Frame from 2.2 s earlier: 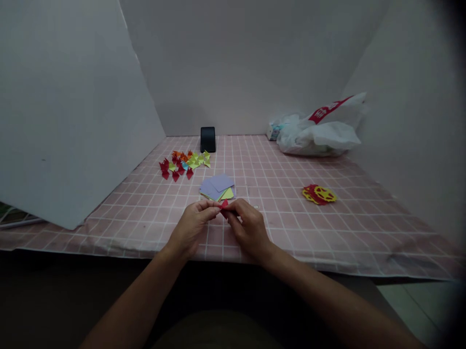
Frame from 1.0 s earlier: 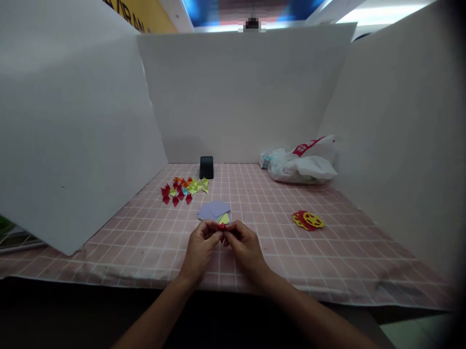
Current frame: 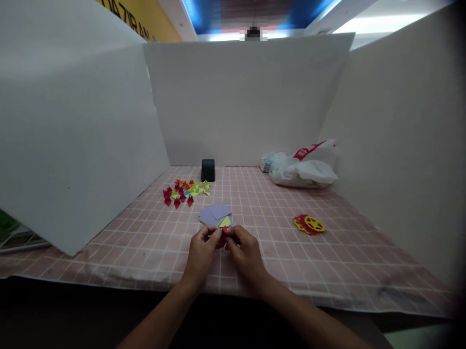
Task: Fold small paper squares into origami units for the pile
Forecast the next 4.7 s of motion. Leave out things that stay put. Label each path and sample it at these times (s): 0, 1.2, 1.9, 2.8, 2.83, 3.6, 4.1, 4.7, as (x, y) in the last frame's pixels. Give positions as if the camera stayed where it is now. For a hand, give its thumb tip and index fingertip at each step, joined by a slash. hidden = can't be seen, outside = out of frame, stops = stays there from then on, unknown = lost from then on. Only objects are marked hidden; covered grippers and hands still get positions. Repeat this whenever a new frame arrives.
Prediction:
red origami unit: (224, 232) (223, 232) (222, 233) (217, 226) (216, 225) (178, 206) (180, 212) (180, 212)
left hand: (223, 229)/(222, 234) (221, 230)/(221, 235) (224, 233)/(225, 235) (219, 229)/(217, 226) (217, 228)/(215, 225) (177, 211)/(179, 210) (177, 214)/(178, 215) (177, 213)/(179, 207)
right hand: (227, 237)/(223, 239) (226, 237)/(220, 238) (226, 238)/(221, 239) (220, 230)/(218, 230) (218, 229)/(216, 229) (185, 211)/(179, 213) (185, 213)/(183, 215) (185, 213)/(183, 215)

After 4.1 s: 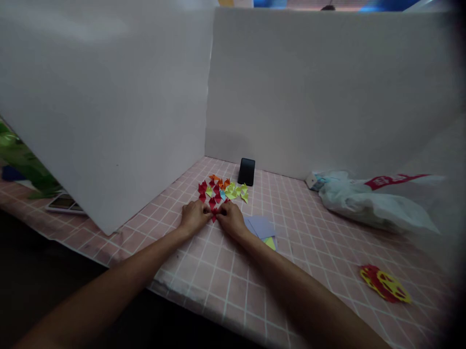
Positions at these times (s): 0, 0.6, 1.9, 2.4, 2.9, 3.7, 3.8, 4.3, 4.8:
red origami unit: (214, 212) (214, 213) (204, 207) stops
left hand: (210, 214)/(211, 216) (211, 213)/(214, 207) (201, 208)/(200, 204) (202, 209)/(202, 207) (200, 209)/(201, 209) (201, 203)/(201, 208) stops
right hand: (218, 214)/(216, 216) (219, 214)/(216, 216) (279, 229)/(275, 232) (209, 210)/(204, 208) stops

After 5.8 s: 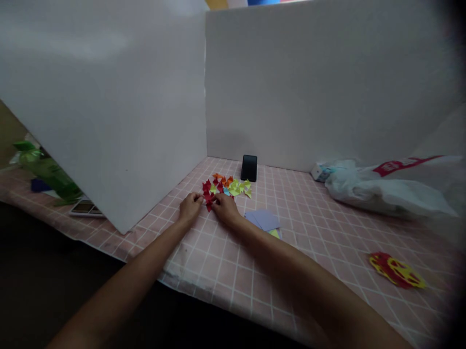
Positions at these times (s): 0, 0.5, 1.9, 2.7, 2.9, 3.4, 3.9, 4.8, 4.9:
lavender paper square: (267, 220) (265, 220) (278, 227) (281, 228) (281, 228) (279, 231) stops
left hand: (202, 198)/(204, 199) (199, 194)/(200, 193) (275, 222)/(268, 222) (268, 223)/(271, 222) (267, 223)/(271, 223) (279, 225)/(272, 231) stops
right hand: (214, 204)/(210, 203) (265, 222)/(263, 209) (286, 227)/(284, 227) (294, 232)/(290, 228) (294, 233)/(291, 228) (292, 237)/(288, 234) (290, 238)/(286, 236) (285, 235)/(280, 225) (283, 235)/(279, 227)

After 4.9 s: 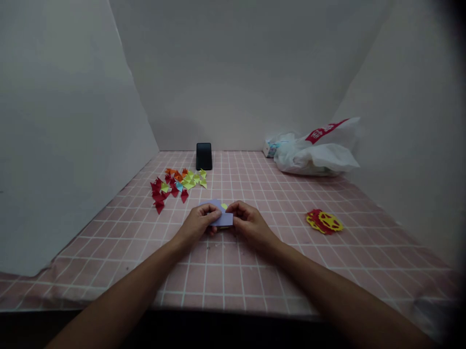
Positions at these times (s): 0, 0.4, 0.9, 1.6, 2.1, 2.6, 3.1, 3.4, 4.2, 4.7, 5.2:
left hand: (224, 212)/(219, 216) (225, 212)/(220, 217) (224, 212)/(219, 216) (225, 211)/(222, 215) (225, 212)/(223, 217) (221, 207)/(218, 211) (225, 215)/(220, 222) (223, 212)/(221, 220) (224, 214)/(220, 223) (224, 215)/(221, 223) (227, 218)/(223, 226)
right hand: (230, 221)/(227, 214) (231, 221)/(227, 219) (230, 214)/(228, 211) (229, 214)/(232, 220) (227, 216)/(231, 222) (228, 214)/(232, 217) (229, 210)/(230, 218) (228, 213)/(230, 222) (227, 213)/(230, 221) (228, 214)/(231, 221) (228, 215)/(235, 221)

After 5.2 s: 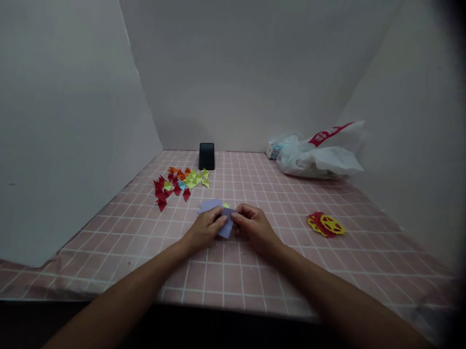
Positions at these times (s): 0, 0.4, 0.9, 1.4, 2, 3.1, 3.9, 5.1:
left hand: (228, 217)/(225, 225) (229, 218)/(225, 226) (229, 217)/(224, 226) (228, 213)/(223, 217) (230, 214)/(225, 224) (229, 215)/(223, 218) (232, 219)/(224, 224) (225, 216)/(223, 213)

